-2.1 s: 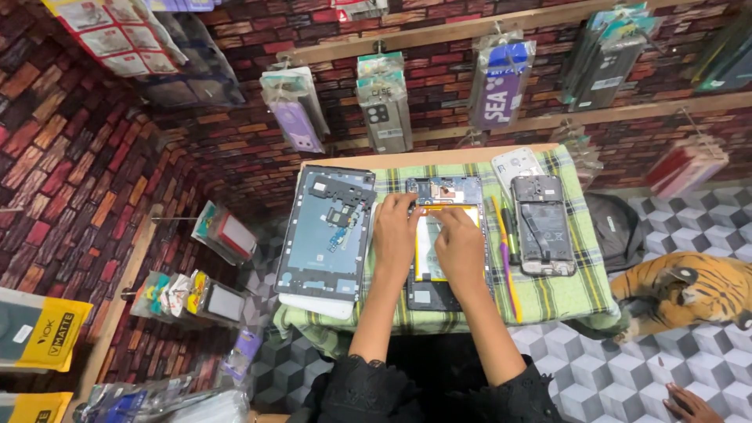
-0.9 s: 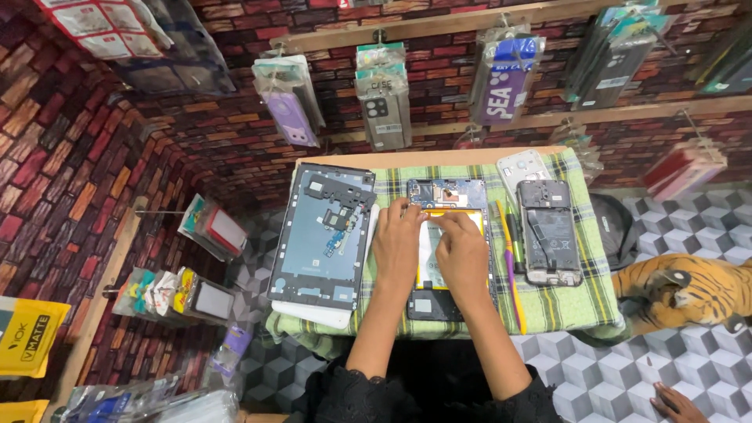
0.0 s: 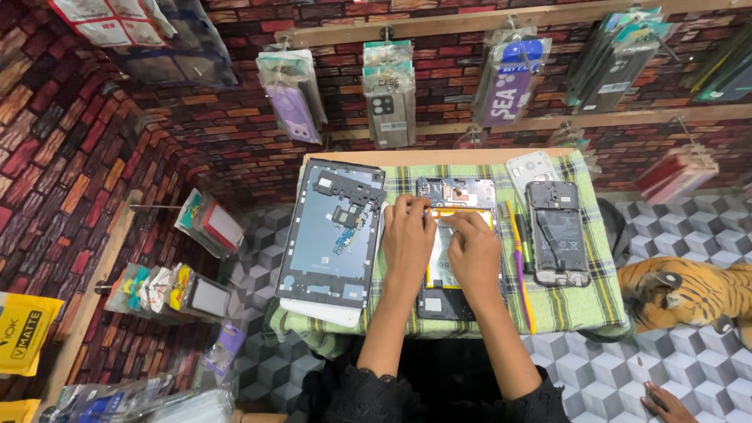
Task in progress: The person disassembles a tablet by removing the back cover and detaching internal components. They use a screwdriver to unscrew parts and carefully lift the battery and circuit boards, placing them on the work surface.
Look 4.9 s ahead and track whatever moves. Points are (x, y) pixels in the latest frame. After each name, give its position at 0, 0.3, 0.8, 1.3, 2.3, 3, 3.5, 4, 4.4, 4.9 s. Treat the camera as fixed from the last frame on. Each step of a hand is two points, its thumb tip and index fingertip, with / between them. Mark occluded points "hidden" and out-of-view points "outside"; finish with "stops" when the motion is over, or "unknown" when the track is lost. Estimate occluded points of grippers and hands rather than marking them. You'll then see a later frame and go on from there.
left hand: (429, 215)/(428, 206) (427, 216)/(424, 206) (427, 215)/(422, 200) (424, 218)/(423, 209) (423, 225)/(426, 204) (428, 224)/(424, 206) (423, 226)/(425, 207) stops
right hand: (460, 231)/(447, 217) (455, 233)/(443, 219) (455, 232)/(442, 218) (452, 232)/(441, 217) (448, 239)/(434, 222) stops

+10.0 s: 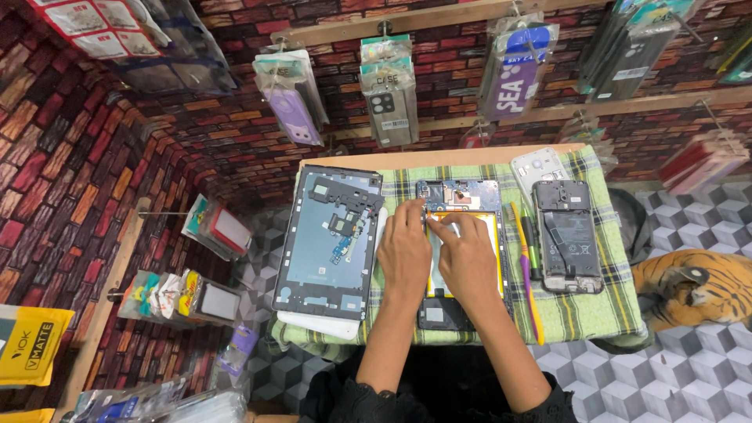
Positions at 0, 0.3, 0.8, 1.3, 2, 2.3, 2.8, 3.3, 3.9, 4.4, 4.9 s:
left hand: (419, 225)/(420, 203) (419, 225)/(423, 205) (420, 223)/(424, 209) (423, 223)/(424, 206) (415, 222)/(422, 202) (422, 217)/(424, 199) (436, 216)/(435, 200) stops
right hand: (450, 244)/(431, 220) (449, 242)/(430, 221) (448, 243)/(429, 221) (450, 243)/(432, 222) (456, 234)/(448, 214) (451, 231)/(443, 210) (454, 226)/(444, 212) (464, 222)/(451, 201) (457, 222)/(452, 201) (459, 229)/(460, 218) (451, 227)/(448, 202)

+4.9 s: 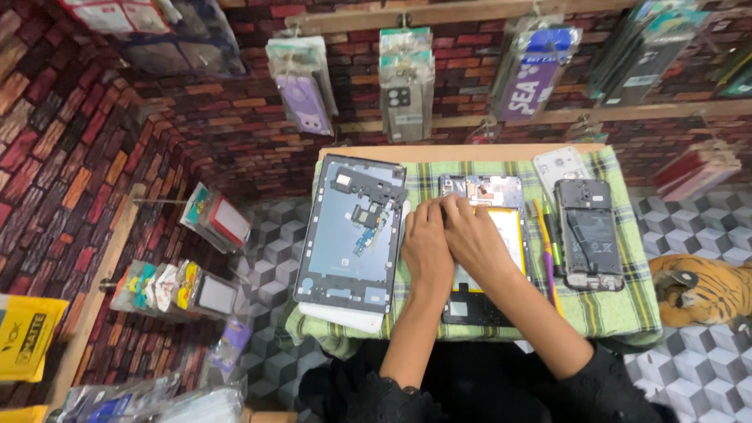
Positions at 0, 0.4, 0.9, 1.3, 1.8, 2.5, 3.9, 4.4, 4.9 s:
right hand: (457, 228)/(454, 204) (466, 218)/(455, 201) (466, 219)/(453, 194) (468, 218)/(460, 195) (469, 223)/(456, 206) (463, 226)/(460, 214) (484, 223)/(462, 196) (480, 224)/(460, 200) (474, 225)/(458, 209)

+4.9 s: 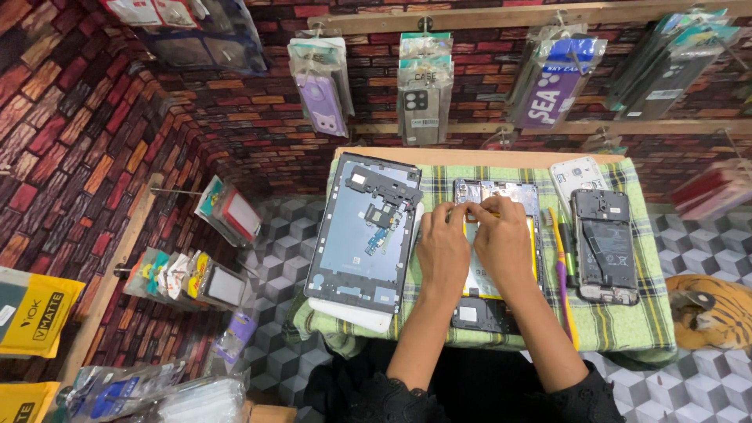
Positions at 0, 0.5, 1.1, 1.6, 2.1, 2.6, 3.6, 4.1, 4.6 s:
left hand: (457, 227)/(464, 208) (447, 230)/(455, 207) (447, 210)/(443, 207) (441, 209)/(437, 213) (436, 211)/(443, 208) (439, 202)/(440, 197) (431, 204)/(435, 199) (445, 203)/(440, 199) (437, 194)/(436, 196)
right hand: (485, 224)/(470, 207) (487, 225)/(475, 203) (480, 222)/(466, 203) (478, 223)/(463, 205) (478, 221)/(465, 206) (468, 227)/(451, 219) stops

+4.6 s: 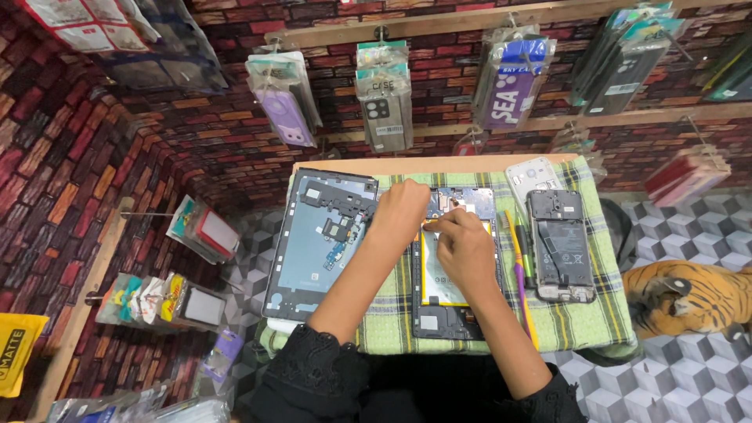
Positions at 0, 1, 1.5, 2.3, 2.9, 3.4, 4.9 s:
black plastic internal cover with speaker: (336, 199) (336, 199) (336, 199) (335, 184) (456, 281) (468, 377) outside
left hand: (414, 203)/(414, 205) (345, 231)/(343, 228) (354, 223)/(358, 192) (337, 190)/(332, 173) (439, 279)/(441, 266) (456, 379)/(451, 354) (423, 387)/(417, 378)
right hand: (446, 235)/(428, 227) (452, 226)/(435, 219) (500, 253)/(487, 234) (556, 378)/(543, 358) (542, 381)/(530, 362) (506, 364)/(512, 339) (494, 301)/(489, 290)

